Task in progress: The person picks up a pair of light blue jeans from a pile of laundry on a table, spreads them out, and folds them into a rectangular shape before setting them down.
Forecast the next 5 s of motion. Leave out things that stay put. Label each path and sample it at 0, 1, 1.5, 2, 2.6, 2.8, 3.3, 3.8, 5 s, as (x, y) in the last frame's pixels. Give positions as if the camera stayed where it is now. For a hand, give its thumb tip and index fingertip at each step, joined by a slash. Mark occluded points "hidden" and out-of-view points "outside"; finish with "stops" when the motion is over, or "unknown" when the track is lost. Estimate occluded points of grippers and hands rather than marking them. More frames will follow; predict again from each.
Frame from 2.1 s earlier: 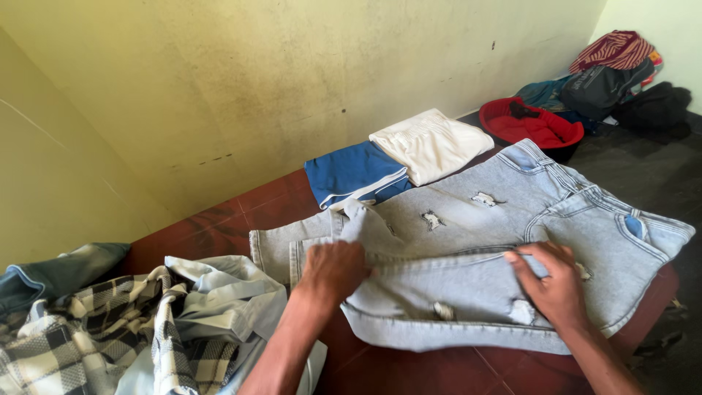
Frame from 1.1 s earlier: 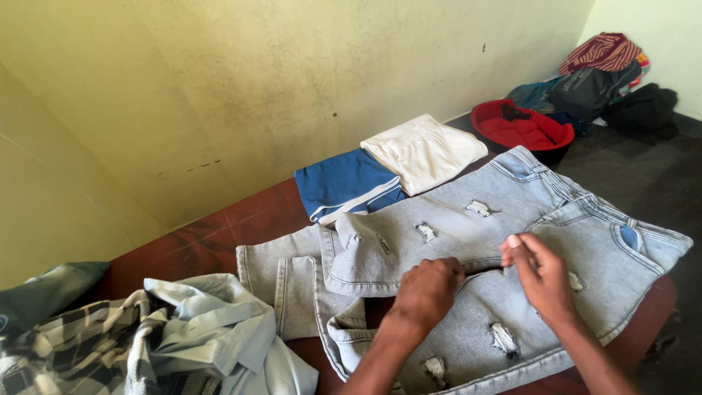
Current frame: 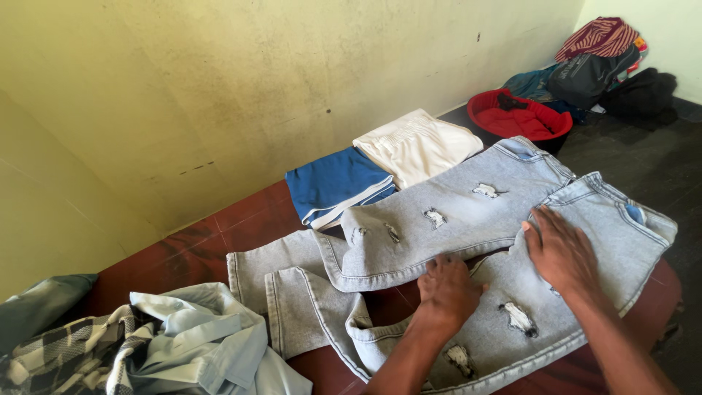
light blue ripped jeans: (472, 233) (443, 242) (434, 236) (427, 246) (429, 248) (424, 249) (416, 250) (423, 250) (312, 292)
left hand: (486, 288)/(454, 270) (390, 302)/(398, 295) (327, 202)/(335, 198) (291, 260)/(281, 243) (264, 274)/(235, 272) (260, 264)/(242, 272) (223, 274)/(199, 252) (193, 270)/(194, 264) (144, 273)/(145, 257)
right hand: (527, 226)/(536, 208) (396, 295)/(396, 279) (394, 298)/(391, 286) (311, 305)/(319, 265) (306, 312)/(319, 280) (294, 319)/(307, 274) (298, 295)/(298, 276) (277, 304)/(281, 290) (191, 380)/(202, 348)

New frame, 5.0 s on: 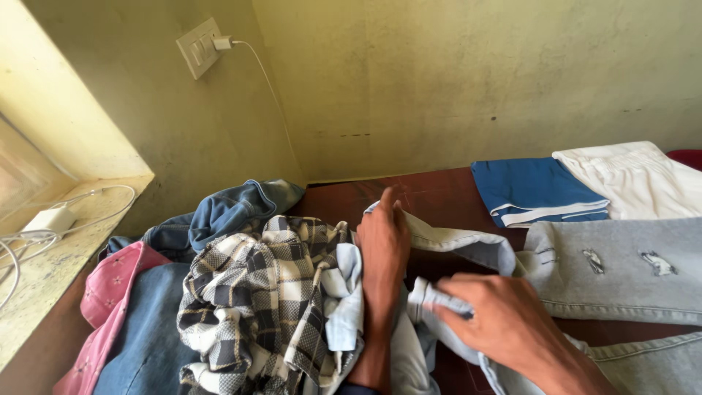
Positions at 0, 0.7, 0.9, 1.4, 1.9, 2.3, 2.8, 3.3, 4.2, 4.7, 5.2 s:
light blue ripped jeans: (581, 291) (572, 286) (562, 285) (550, 294) (560, 303) (553, 299) (549, 289) (554, 290) (557, 291) (557, 315) (556, 288)
left hand: (396, 208)/(398, 196) (356, 215)/(358, 200) (356, 214)/(363, 202) (380, 254)/(364, 228) (355, 295)/(369, 259) (349, 289)/(366, 252) (386, 287)/(407, 252) (424, 390)/(428, 330) (460, 372)/(457, 341) (439, 263)/(450, 257) (418, 207)/(402, 184)
right hand: (432, 313)/(438, 290) (455, 261)/(446, 229) (417, 282)/(412, 249) (377, 353)/(387, 304) (391, 330)/(386, 298) (374, 326)/(377, 276) (400, 337)/(399, 285) (448, 335)/(435, 308) (470, 333)/(453, 321) (545, 301)/(546, 290) (534, 241)/(537, 233)

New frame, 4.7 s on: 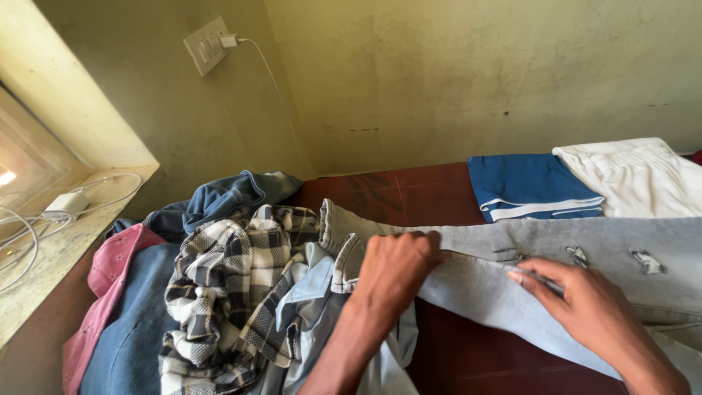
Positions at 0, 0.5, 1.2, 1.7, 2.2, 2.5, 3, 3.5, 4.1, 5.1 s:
light blue ripped jeans: (526, 302) (525, 275) (543, 274) (541, 279) (545, 279) (556, 283) (569, 289) (576, 258) (578, 296) (575, 273)
left hand: (414, 249)/(426, 243) (391, 194)/(378, 172) (359, 206)/(347, 205) (337, 212)/(340, 216) (327, 219)/(329, 213) (343, 226)/(342, 203) (506, 254)/(502, 243) (581, 266)/(567, 263) (584, 270)/(574, 260) (551, 239)/(545, 239)
right hand: (518, 288)/(523, 279) (513, 230)/(519, 223) (480, 235)/(482, 227) (463, 242)/(467, 234) (454, 238)/(456, 230) (464, 246)/(465, 230) (555, 269)/(565, 255) (575, 278)/(581, 270) (659, 307)/(684, 323) (648, 249)/(662, 257)

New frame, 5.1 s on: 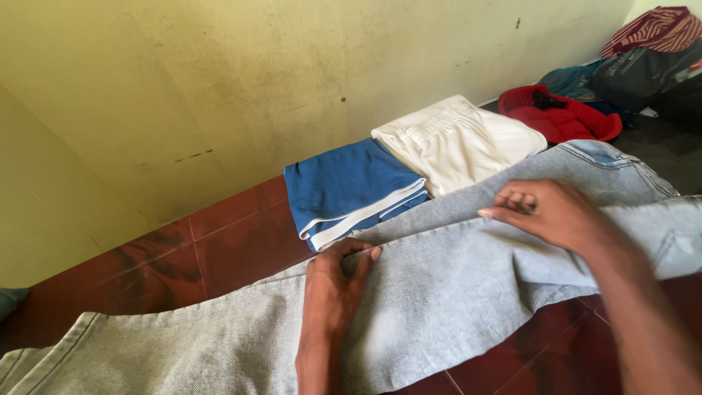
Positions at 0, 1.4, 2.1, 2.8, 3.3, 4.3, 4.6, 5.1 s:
light blue ripped jeans: (422, 280) (431, 271) (449, 252) (473, 256) (502, 259) (489, 266) (472, 271) (482, 270)
left hand: (377, 252)/(373, 252) (357, 237)/(353, 228) (532, 285)/(525, 273) (575, 289)/(595, 261) (624, 278)/(616, 275) (391, 238)/(382, 224) (396, 260)/(378, 229) (326, 270)/(326, 260)
right hand: (484, 218)/(501, 218) (560, 185)/(564, 175) (635, 182)/(645, 173) (647, 183)/outside outside outside (676, 199)/outside (384, 273)/(387, 234)

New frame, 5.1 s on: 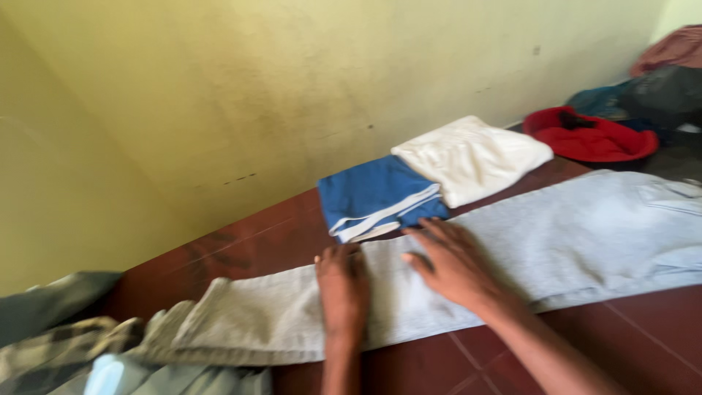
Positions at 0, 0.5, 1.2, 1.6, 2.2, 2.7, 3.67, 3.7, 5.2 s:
light blue ripped jeans: (488, 252) (485, 256) (471, 269) (458, 274) (422, 274) (420, 275) (406, 278) (409, 276) (491, 281)
left hand: (359, 251)/(359, 244) (338, 256)/(328, 253) (280, 258)/(271, 274) (263, 255)/(246, 273) (243, 280)/(224, 286) (200, 266)/(206, 272) (214, 282)/(195, 266) (214, 281)/(197, 265) (406, 183)/(370, 165)
right hand: (406, 257)/(409, 225) (408, 270)/(390, 246) (358, 305)/(357, 264) (335, 315)/(333, 279) (317, 328)/(317, 285) (306, 333)/(307, 294) (298, 365)/(295, 307) (298, 364)/(294, 307) (334, 375)/(340, 328)

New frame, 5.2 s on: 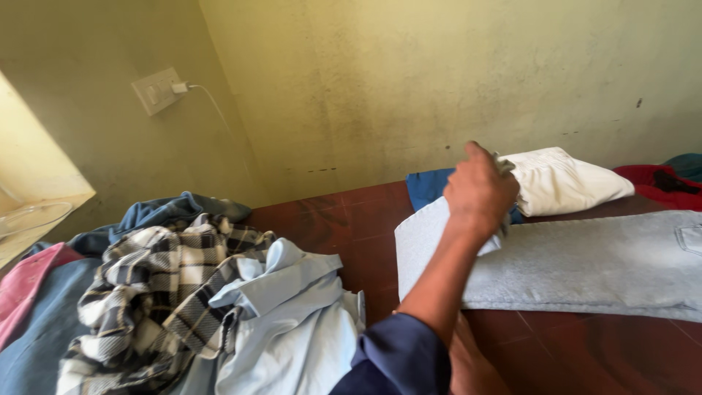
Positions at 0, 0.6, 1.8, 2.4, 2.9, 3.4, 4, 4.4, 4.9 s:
light blue ripped jeans: (554, 263) (588, 263) (593, 267) (583, 265) (580, 262) (594, 267) (588, 265) stops
left hand: (502, 172)/(475, 156) (545, 250)/(524, 226) (536, 262)/(505, 222) (573, 297)/(537, 244) (556, 288)/(529, 241) (585, 268)/(572, 242) (428, 256)/(406, 242) (421, 245)/(420, 258) (425, 258)/(419, 259)
right hand: (400, 322)/(409, 289) (393, 322)/(416, 300) (392, 314)/(416, 295) (395, 309)/(414, 300) (404, 293)/(420, 301) (466, 266)/(477, 254) (497, 267)/(512, 247) (502, 269)/(517, 250) (510, 270)/(517, 253)

